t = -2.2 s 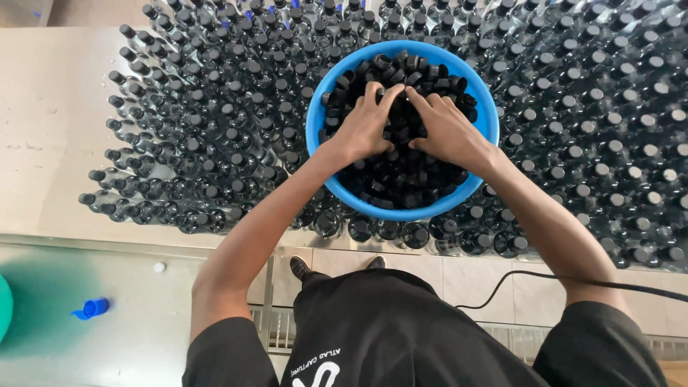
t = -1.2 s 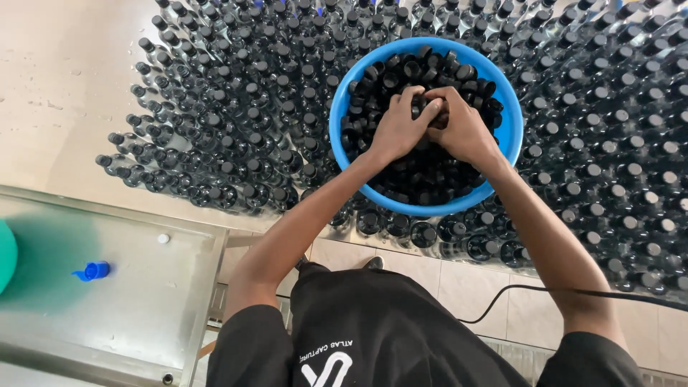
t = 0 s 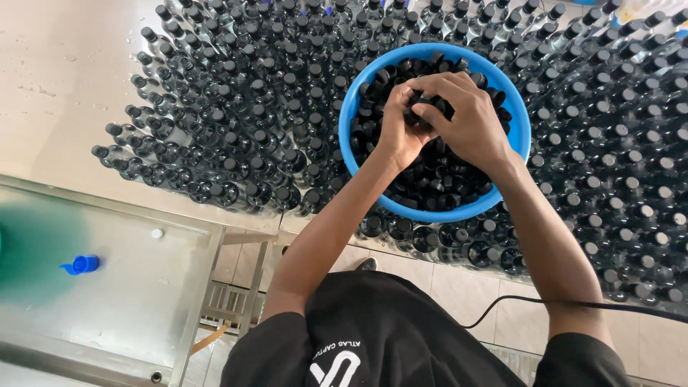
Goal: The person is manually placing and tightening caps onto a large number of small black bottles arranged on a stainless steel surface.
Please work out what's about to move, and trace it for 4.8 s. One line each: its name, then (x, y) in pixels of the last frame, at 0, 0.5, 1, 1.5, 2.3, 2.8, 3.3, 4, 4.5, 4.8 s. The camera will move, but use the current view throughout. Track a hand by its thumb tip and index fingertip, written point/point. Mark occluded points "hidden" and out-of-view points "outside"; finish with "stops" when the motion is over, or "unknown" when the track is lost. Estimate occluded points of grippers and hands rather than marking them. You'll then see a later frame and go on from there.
handful of black bottle caps: (420, 111) (417, 112) (413, 116) (349, 114) (100, 221) (107, 232) (120, 225) (140, 209) (144, 207) (156, 203)
black bottle cap: hidden hidden hidden hidden (210, 169) (183, 188) (189, 183) (191, 181) (205, 186) (214, 189)
black bottle cap: hidden (436, 118) (432, 123) (366, 115) (109, 218) (115, 230) (130, 224) (149, 210) (135, 198) (192, 147)
left hand: (408, 85)/(428, 87) (398, 86)/(412, 99) (393, 91)/(410, 102) (322, 90)/(346, 91) (62, 211)/(95, 208) (72, 225)/(106, 222) (88, 218)/(119, 216) (110, 196)/(142, 199) (122, 194)/(148, 194) (136, 190)/(159, 188)
right hand: (419, 106)/(411, 82) (458, 99)/(454, 92) (410, 139)/(428, 97) (449, 121)/(448, 102) (211, 179)/(216, 161) (189, 195)/(179, 186) (184, 190)/(196, 181) (191, 191)/(191, 176) (140, 212)/(132, 192) (196, 157)/(191, 139)

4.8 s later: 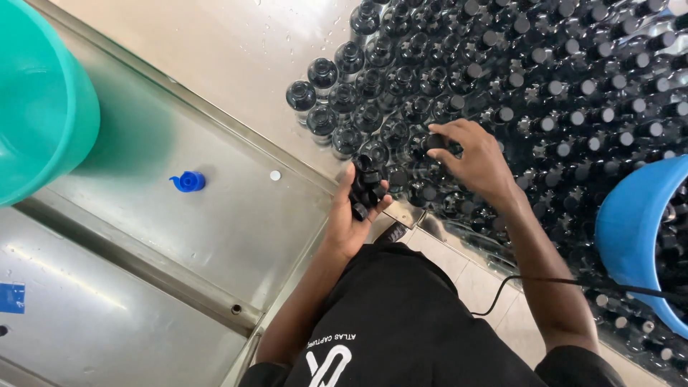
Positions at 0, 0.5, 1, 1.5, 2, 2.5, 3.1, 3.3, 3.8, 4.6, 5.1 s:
black bottle cap: hidden hidden hidden hidden (397, 174) (408, 146) (426, 99) stops
black bottle cap: hidden hidden hidden hidden hidden hidden hidden hidden hidden (393, 173) (434, 103)
left hand: (351, 166)/(369, 169) (354, 165)/(375, 167) (354, 162)/(375, 164) (357, 160)/(377, 163) (360, 163)/(386, 169) (355, 171)/(378, 172) (340, 173)/(360, 173) (343, 169)/(364, 168) (347, 162)/(369, 165) (362, 164)/(387, 167) (359, 165)/(381, 166)
right hand: (430, 152)/(430, 128) (423, 151)/(423, 138) (425, 141)/(420, 143) (416, 146)/(416, 142) (405, 174)/(406, 163) (408, 142)/(404, 139) (420, 94)/(421, 94) (415, 98)/(416, 93) (411, 103)/(412, 96) (392, 179)/(390, 162) (429, 114)/(432, 100)

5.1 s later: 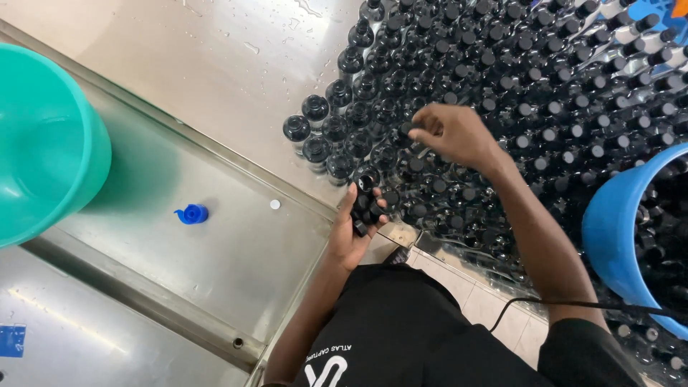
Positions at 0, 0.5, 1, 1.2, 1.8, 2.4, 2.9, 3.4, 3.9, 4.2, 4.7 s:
handful of black bottle caps: (365, 204) (357, 207) (359, 204) (360, 203) (363, 197) (383, 211) (361, 216) (354, 214) (356, 209) (356, 207) (358, 215)
black bottle cap: (417, 127) (422, 98) stops
black bottle cap: hidden hidden hidden hidden hidden (388, 187) (436, 63) (428, 70) stops
left hand: (353, 186)/(373, 186) (345, 188)/(364, 191) (345, 183)/(364, 186) (345, 182)/(363, 184) (348, 176)/(370, 180) (377, 181)/(392, 190) (355, 194)/(363, 190) (347, 191)/(357, 187) (350, 186)/(358, 183) (348, 185)/(358, 180) (351, 193)/(360, 188)
right hand: (413, 136)/(415, 124) (415, 102)/(417, 91) (413, 105)/(408, 96) (411, 99)/(410, 98) (411, 100)/(409, 96) (383, 199)/(377, 179) (432, 72)/(430, 56) (422, 80)/(427, 63) (420, 70)/(417, 69) (420, 70)/(417, 66) (416, 73)/(417, 69)

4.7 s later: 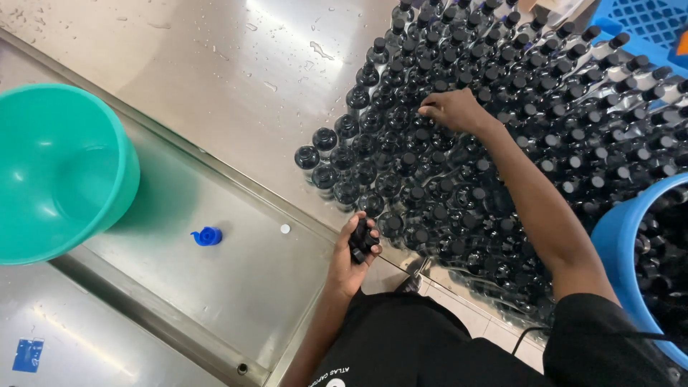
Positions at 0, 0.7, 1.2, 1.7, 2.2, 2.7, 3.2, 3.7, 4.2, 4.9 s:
handful of black bottle caps: (362, 240) (363, 237) (365, 237) (361, 236) (370, 247) (377, 260) (369, 259) stops
black bottle cap: hidden hidden hidden hidden hidden (385, 238) (398, 177) (390, 179) stops
left hand: (355, 218)/(365, 215) (357, 216)/(366, 212) (358, 216)/(367, 211) (355, 218)/(361, 215) (365, 228)/(377, 218) (379, 237)/(393, 227) (370, 239)/(386, 227) (366, 238)/(382, 230) (365, 236)/(379, 229) (361, 230)/(380, 225)
right hand: (419, 110)/(420, 106) (423, 115)/(426, 102) (423, 107)/(420, 107) (425, 110)/(423, 112) (414, 136)/(419, 136) (388, 242)/(381, 235) (398, 174)/(396, 171) (387, 178)/(386, 175) (388, 183)/(386, 181) (371, 238)/(371, 228)

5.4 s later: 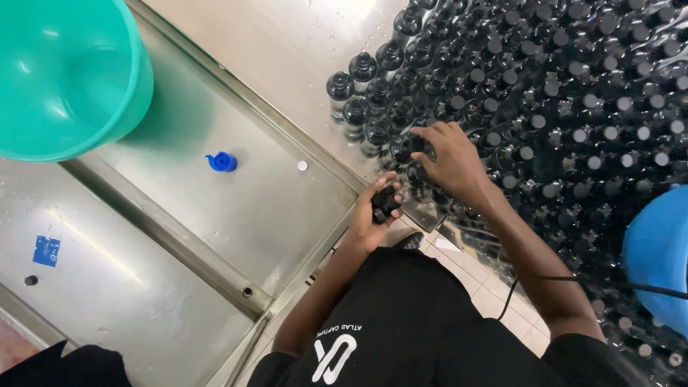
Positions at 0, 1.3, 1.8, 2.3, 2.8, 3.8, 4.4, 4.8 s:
handful of black bottle caps: (385, 203) (378, 190) (380, 201) (365, 198) (367, 196) (366, 190) (370, 189) (367, 193)
black bottle cap: hidden hidden (381, 172) (382, 123) (380, 124) hidden hidden hidden
black bottle cap: hidden hidden hidden hidden hidden (374, 174) (390, 159) (406, 105)
left hand: (384, 179)/(394, 177) (374, 163)/(392, 157) (371, 163)/(398, 171) (355, 164)/(379, 159) (360, 162)/(382, 157) (366, 161)/(381, 156) (374, 166)/(385, 160) (366, 172)/(378, 173)
right hand: (411, 157)/(414, 134) (408, 146)/(407, 130) (384, 176)/(383, 165) (380, 125)/(379, 115) (377, 122)/(374, 120) (374, 181)/(377, 167) (391, 165)/(385, 157) (397, 110)/(404, 99)

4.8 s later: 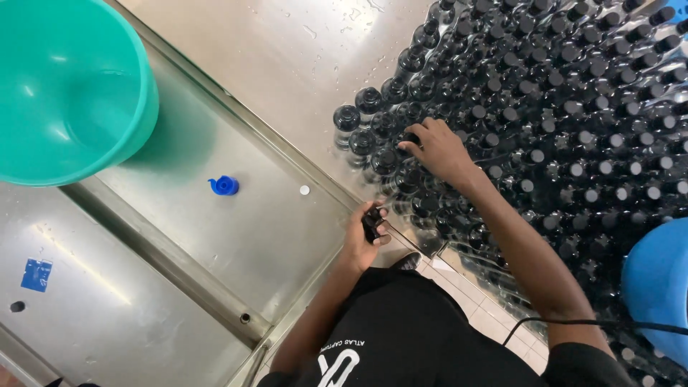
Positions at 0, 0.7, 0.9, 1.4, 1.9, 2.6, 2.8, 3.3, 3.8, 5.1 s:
handful of black bottle caps: (372, 224) (365, 223) (368, 217) (389, 220) (373, 224) (363, 241) (332, 248) (325, 221) (333, 178) (356, 201)
black bottle cap: hidden hidden hidden (398, 201) (454, 98) (446, 104) (445, 105) (440, 109) (439, 112) (446, 101)
left hand: (372, 203)/(383, 203) (366, 206)/(373, 200) (368, 200)/(378, 192) (388, 196)/(405, 189) (375, 196)/(391, 184) (358, 216)/(369, 209) (322, 229)/(328, 219) (317, 202)/(324, 196) (331, 156)/(335, 156) (355, 178)/(366, 178)
right hand: (402, 143)/(408, 133) (402, 136)/(400, 133) (401, 138)/(401, 133) (395, 215)/(392, 195) (447, 104)/(448, 92) (438, 112)/(439, 96) (442, 109)/(439, 100) (440, 113)/(436, 107) (438, 113)/(434, 114) (444, 106)/(446, 99)

